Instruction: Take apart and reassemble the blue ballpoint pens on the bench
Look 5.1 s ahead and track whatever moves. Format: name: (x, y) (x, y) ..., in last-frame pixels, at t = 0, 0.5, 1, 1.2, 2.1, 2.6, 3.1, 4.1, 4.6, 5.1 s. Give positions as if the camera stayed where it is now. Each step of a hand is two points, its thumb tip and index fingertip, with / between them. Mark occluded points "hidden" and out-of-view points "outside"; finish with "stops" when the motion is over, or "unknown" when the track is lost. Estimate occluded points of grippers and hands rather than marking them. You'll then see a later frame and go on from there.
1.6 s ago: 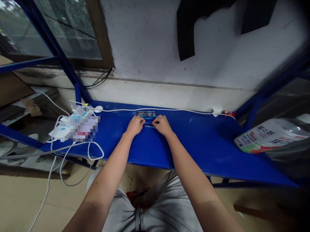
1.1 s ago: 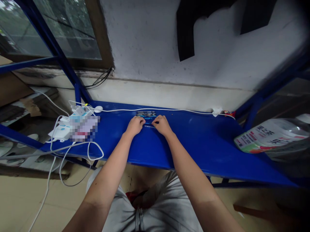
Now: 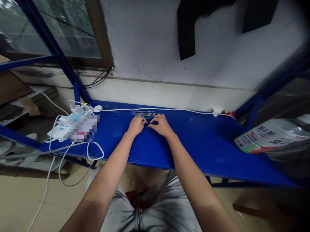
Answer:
left hand: (144, 121)/(147, 123) (143, 120)/(146, 122) (146, 120)/(149, 120) (144, 120)/(148, 119) (145, 118)/(147, 119) (146, 122)/(148, 120) (146, 122)/(149, 119) (145, 122)/(149, 120) (144, 121)/(146, 116) (144, 121)/(147, 116)
right hand: (149, 125)/(150, 124) (152, 122)/(151, 122) (151, 123)/(149, 123) (152, 122)/(151, 122) (160, 119)/(156, 119) (169, 121)/(164, 119) (167, 121)/(162, 119) (164, 120)/(160, 120) (168, 121)/(164, 119) (167, 120)/(163, 119)

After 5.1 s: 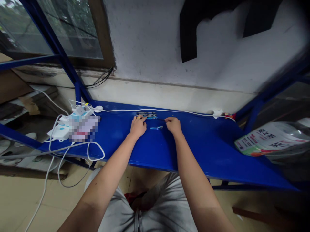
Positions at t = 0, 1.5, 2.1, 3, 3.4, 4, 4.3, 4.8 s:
blue ballpoint pen: (149, 118) (144, 117) (133, 115) (139, 114) stops
blue pen grip section: (156, 128) (156, 128) (155, 127) (154, 122) stops
thin pen refill: (160, 120) (151, 120) hidden hidden hidden hidden hidden hidden
left hand: (144, 122)/(147, 117) (148, 114)/(146, 114) (137, 112)/(135, 113) (144, 112)/(142, 113) (144, 111)/(141, 114) (142, 110)/(138, 115) stops
right hand: (168, 122)/(163, 120) (154, 119)/(155, 120) (151, 128)/(151, 128) (153, 122)/(148, 121) (152, 121)/(148, 117) (153, 122)/(148, 122) (152, 122)/(147, 119) (153, 123)/(149, 118)

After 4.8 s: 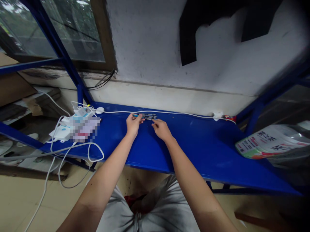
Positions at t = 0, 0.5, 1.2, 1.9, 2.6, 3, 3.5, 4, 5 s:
blue ballpoint pen: (138, 116) (139, 117) (145, 118) (146, 118) (148, 118) (148, 118) (147, 119) (147, 119) (150, 118)
left hand: (144, 113)/(139, 116) (144, 113)/(140, 116) (151, 119)/(148, 119) (150, 118)/(148, 117) (150, 117)/(148, 116) (150, 117)/(148, 115) (148, 117)/(146, 114) (148, 117)/(146, 115) (147, 116)/(145, 117)
right hand: (153, 124)/(149, 120) (152, 124)/(152, 122) (151, 123)/(152, 124) (150, 122)/(152, 123) (149, 122)/(152, 123) (149, 121)/(152, 123) (149, 122)/(150, 125) (150, 123)/(149, 127) (158, 116)/(157, 116)

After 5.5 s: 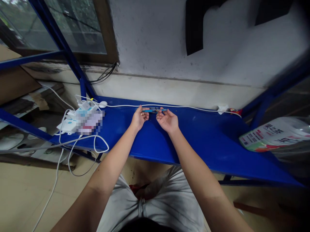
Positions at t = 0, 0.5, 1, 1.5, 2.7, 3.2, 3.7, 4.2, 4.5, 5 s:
blue ballpoint pen: (154, 111) (154, 111) (154, 111) (154, 111) (153, 111) (152, 118) stops
left hand: (142, 103)/(148, 109) (140, 103)/(148, 109) (140, 102)/(149, 108) (139, 102)/(148, 108) (141, 103)/(146, 109) (145, 117)/(147, 116) (142, 118)/(146, 119) (144, 116)/(146, 118) (145, 119)/(147, 118) (147, 120)/(149, 120)
right hand: (166, 110)/(163, 107) (166, 108)/(162, 108) (167, 109)/(164, 109) (167, 109)/(163, 108) (163, 109)/(160, 112) (158, 120)/(156, 118) (157, 121)/(156, 118) (160, 118)/(157, 117) (162, 121)/(157, 117) (163, 122)/(157, 118)

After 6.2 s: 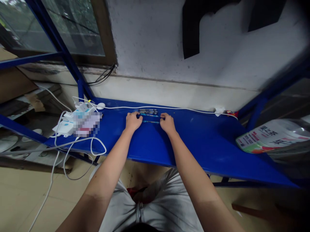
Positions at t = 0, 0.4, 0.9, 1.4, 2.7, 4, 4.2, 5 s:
blue ballpoint pen: (150, 115) (149, 113) (144, 113) (144, 112) (145, 112) (136, 113) stops
left hand: (141, 116)/(141, 114) (140, 113)/(141, 111) (144, 109)/(144, 107) (146, 109)/(144, 110) (147, 110)/(145, 109) (139, 112)/(137, 112) stops
right hand: (162, 120)/(159, 115) (160, 117)/(158, 113) (150, 119)/(148, 120) (148, 117)/(150, 121) (151, 116)/(152, 119) (158, 118)/(157, 119) (158, 118)/(158, 118) (155, 118)/(155, 117)

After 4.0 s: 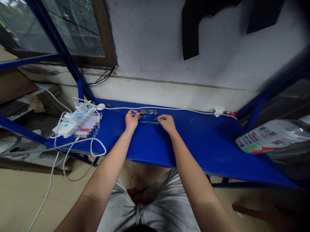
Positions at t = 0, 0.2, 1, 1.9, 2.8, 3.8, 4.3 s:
blue ballpoint pen: (136, 114) (135, 113) (135, 113) (139, 112) (140, 118) (143, 119) (143, 119)
blue pen grip section: (160, 119) (161, 119) (157, 118) (158, 118) (155, 120) stops
right hand: (158, 119)/(157, 119) (158, 119)/(158, 118) (155, 118)/(155, 118) (157, 117)/(154, 118) (164, 121)/(157, 117) (164, 116)/(160, 117) (164, 116)/(160, 118)

